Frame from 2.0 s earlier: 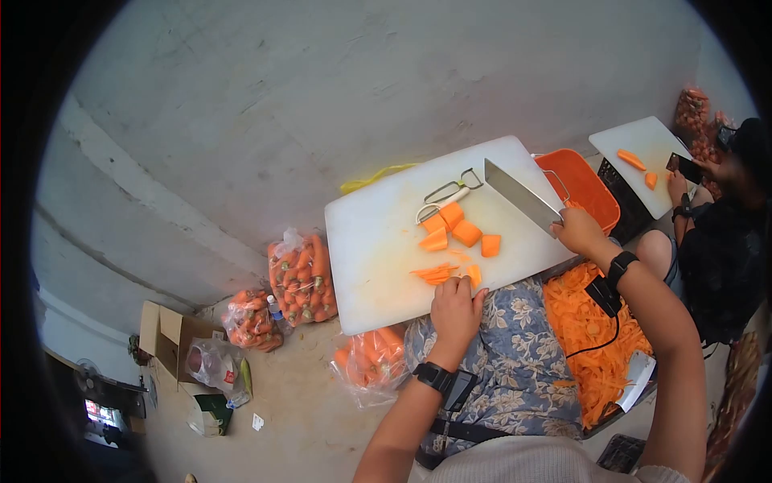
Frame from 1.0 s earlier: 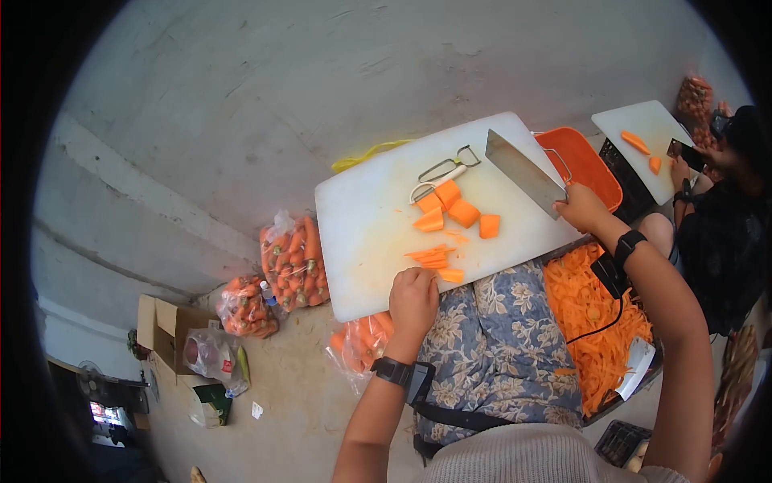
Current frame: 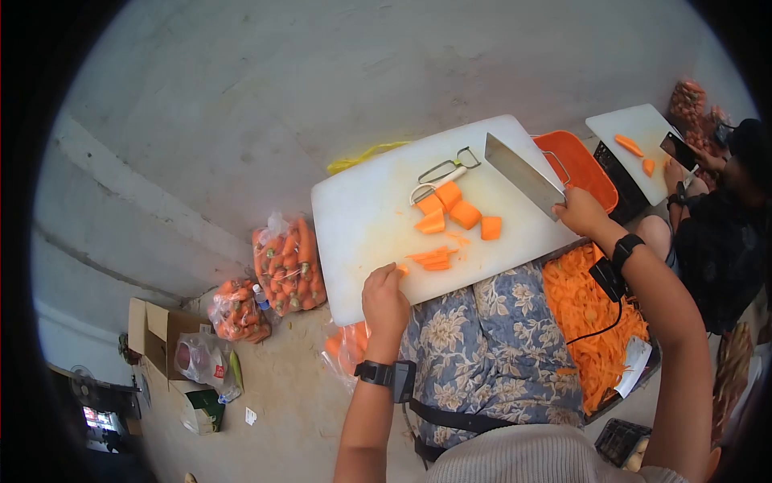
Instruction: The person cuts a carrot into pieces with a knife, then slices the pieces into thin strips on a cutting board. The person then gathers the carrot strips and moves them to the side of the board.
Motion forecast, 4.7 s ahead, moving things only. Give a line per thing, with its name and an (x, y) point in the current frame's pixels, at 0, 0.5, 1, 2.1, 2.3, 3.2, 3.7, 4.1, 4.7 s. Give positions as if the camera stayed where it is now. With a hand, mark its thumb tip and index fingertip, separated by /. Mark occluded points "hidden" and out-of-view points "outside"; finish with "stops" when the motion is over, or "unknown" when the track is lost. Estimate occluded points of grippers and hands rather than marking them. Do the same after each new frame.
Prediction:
steel cleaver knife: (528, 179) (529, 179) (531, 177) (528, 175) (526, 176) (519, 182) (439, 252) (439, 262) (448, 262)
stack of thin carrot slices: (433, 258) (450, 255) (450, 254) (451, 253) (449, 254) (447, 260) (445, 263) hidden hidden
left hand: (393, 286)/(397, 270) (454, 269)/(438, 241) (465, 257)/(436, 237) (453, 255)/(445, 251) (460, 256)/(443, 246) (453, 273)/(441, 249) (440, 285)/(439, 260) (443, 286)/(442, 265) (445, 286)/(444, 267)
right hand: (556, 206)/(565, 204) (555, 207)/(565, 206) (556, 206)/(565, 205) (553, 206)/(566, 210) (552, 205)/(564, 207) (550, 203)/(561, 200) (490, 251)/(487, 242) (492, 258)/(487, 248) (499, 255)/(491, 244)

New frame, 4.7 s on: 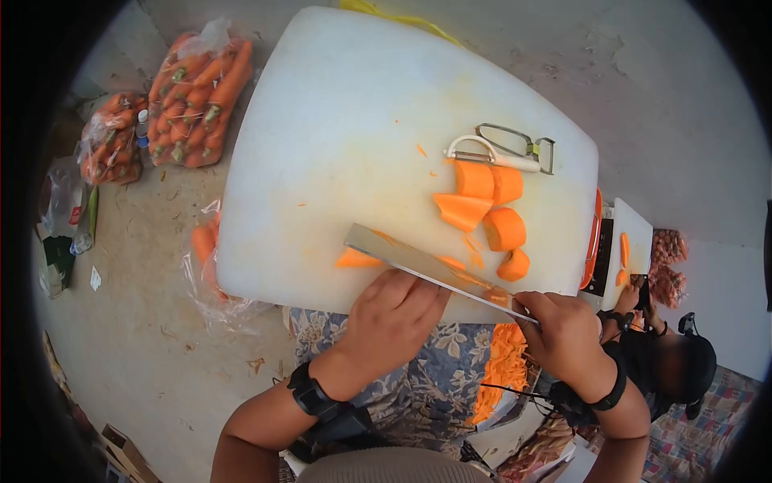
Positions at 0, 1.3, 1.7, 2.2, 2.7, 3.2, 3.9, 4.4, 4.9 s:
steel cleaver knife: (444, 273) (408, 266) (418, 266) (410, 266) (413, 272) (387, 256) (393, 266) (418, 277) (385, 261)
right hand: (519, 324)/(523, 307) (498, 313)/(501, 301) (503, 310)/(504, 297) (497, 317)/(498, 303) (504, 323)/(505, 310) (481, 306)/(481, 291) (487, 318)/(490, 303) (510, 334)/(513, 322) (475, 305)/(480, 295)

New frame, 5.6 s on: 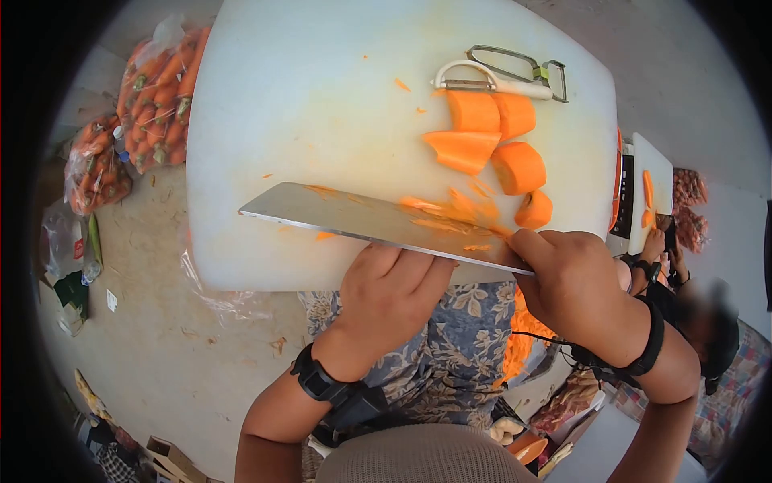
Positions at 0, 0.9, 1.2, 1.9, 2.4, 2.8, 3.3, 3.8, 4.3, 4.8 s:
steel cleaver knife: (396, 227) (437, 232) (385, 185) (416, 191) (443, 171) (518, 164) (535, 148) (537, 151) (499, 158) (440, 166)
stack of thin carrot slices: hidden (449, 259) (443, 240) (444, 236) (444, 229) (453, 234) (465, 201) (459, 211) (436, 256) (421, 242)
left hand: (437, 263)/(445, 247) (444, 261)/(441, 243) (440, 260)/(450, 239) (427, 255)/(444, 238) (428, 253)/(438, 230) (451, 256)/(455, 210) (451, 222)/(455, 161) (459, 229)/(451, 170) (432, 284)/(454, 223) (394, 258)/(418, 221)
right hand: (524, 269)/(521, 258) (536, 281)/(541, 272) (493, 236)/(504, 228) (500, 251)/(514, 248) (498, 240)/(508, 238) (557, 254)/(558, 250) (556, 232)/(559, 229) (555, 233)/(557, 234) (551, 247)/(557, 242) (510, 263)/(520, 260)

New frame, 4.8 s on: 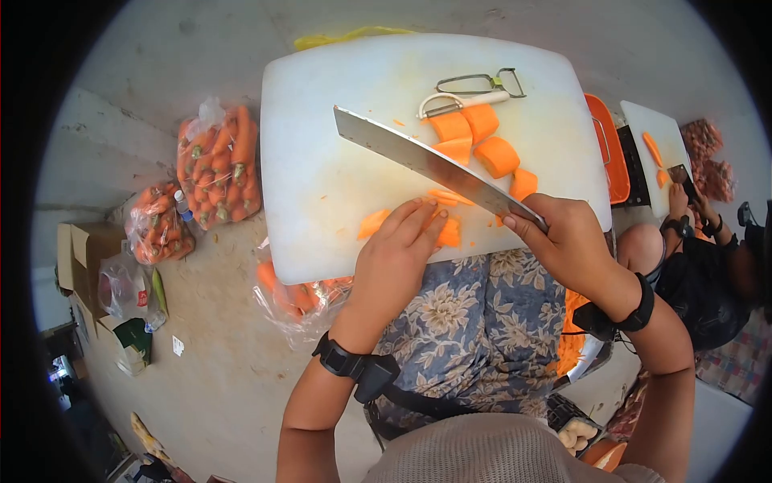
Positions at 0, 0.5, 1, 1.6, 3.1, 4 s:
steel cleaver knife: (440, 167) (428, 210) (440, 233) (436, 237) (419, 236) (417, 237)
left hand: (430, 250)/(441, 216) (437, 251)/(442, 220) (434, 255)/(440, 241) stops
right hand: (509, 222)/(521, 222) (502, 241)/(518, 238) (529, 262)/(529, 253) (540, 261)/(534, 251) (522, 258)/(519, 247) (524, 257)/(518, 245)

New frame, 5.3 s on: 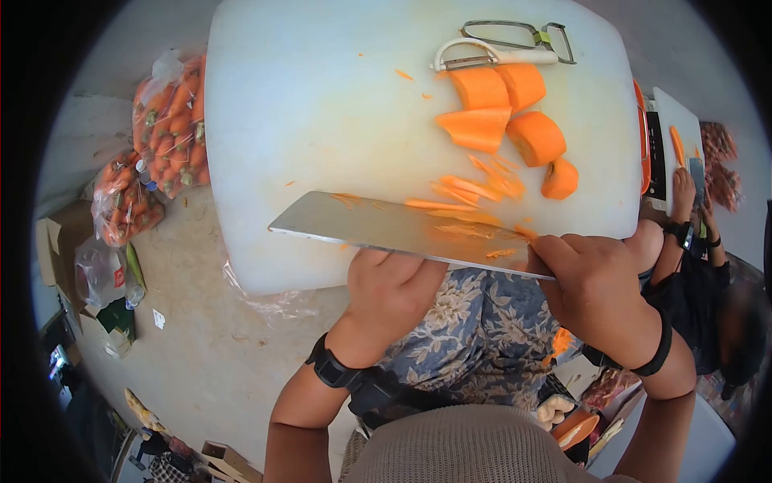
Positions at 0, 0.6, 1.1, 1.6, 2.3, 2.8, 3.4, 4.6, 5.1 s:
steel cleaver knife: (420, 234) (411, 208) (420, 213) (397, 176) (484, 154) (495, 149) (492, 147) (512, 135) (499, 152)
stack of thin carrot slices: hidden (466, 238) (467, 240) (459, 233) (457, 230) (472, 225) (463, 213) (484, 216) (454, 238)
left hand: (434, 261)/(445, 242) (440, 252)/(449, 232) (440, 244)/(451, 232) (443, 241)/(452, 230) (479, 247)/(479, 214) (460, 236)/(470, 203) (471, 267)/(451, 202) (476, 229)/(477, 172) (444, 245)/(432, 193)
right hand: (544, 274)/(546, 264) (530, 256)/(536, 240) (540, 265)/(544, 252) (493, 235)/(513, 233) (555, 224)/(567, 224) (559, 220)/(569, 222) (556, 219)/(567, 221) (563, 211)/(575, 218) (566, 245)/(579, 248)

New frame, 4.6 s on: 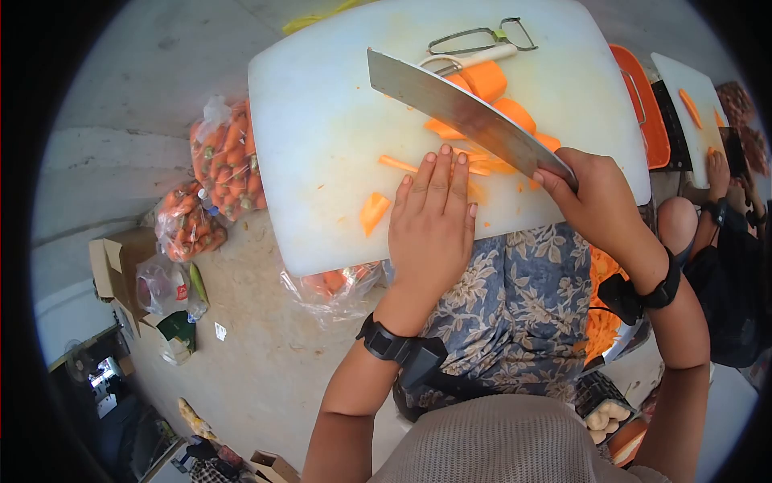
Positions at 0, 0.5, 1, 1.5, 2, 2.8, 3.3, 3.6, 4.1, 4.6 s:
steel cleaver knife: (476, 120) (453, 132) (430, 173) (430, 184) (421, 187) (439, 180) (438, 189) (407, 194) (420, 167) (438, 183)
stack of thin carrot slices: (474, 193) (438, 207) (439, 199) (444, 205) (453, 211) (446, 203) (450, 206) (450, 213) (441, 200) (443, 201)
left hand: (470, 205)/(459, 157) (432, 214)/(412, 173) (437, 237)/(437, 206) (433, 233)/(444, 196) (445, 229)/(446, 197) (445, 222)/(441, 200) (446, 221)/(441, 199) (446, 222)/(440, 199) (441, 220)/(440, 205) (441, 220)/(439, 209)
right hand: (537, 173)/(557, 179) (534, 196)/(555, 201) (520, 218)/(533, 211) (522, 225)/(544, 220) (516, 222)/(531, 217) (528, 221)/(550, 220) (530, 219)/(545, 212) (508, 217)/(514, 209) (494, 209)/(516, 212) (517, 220)/(537, 214)

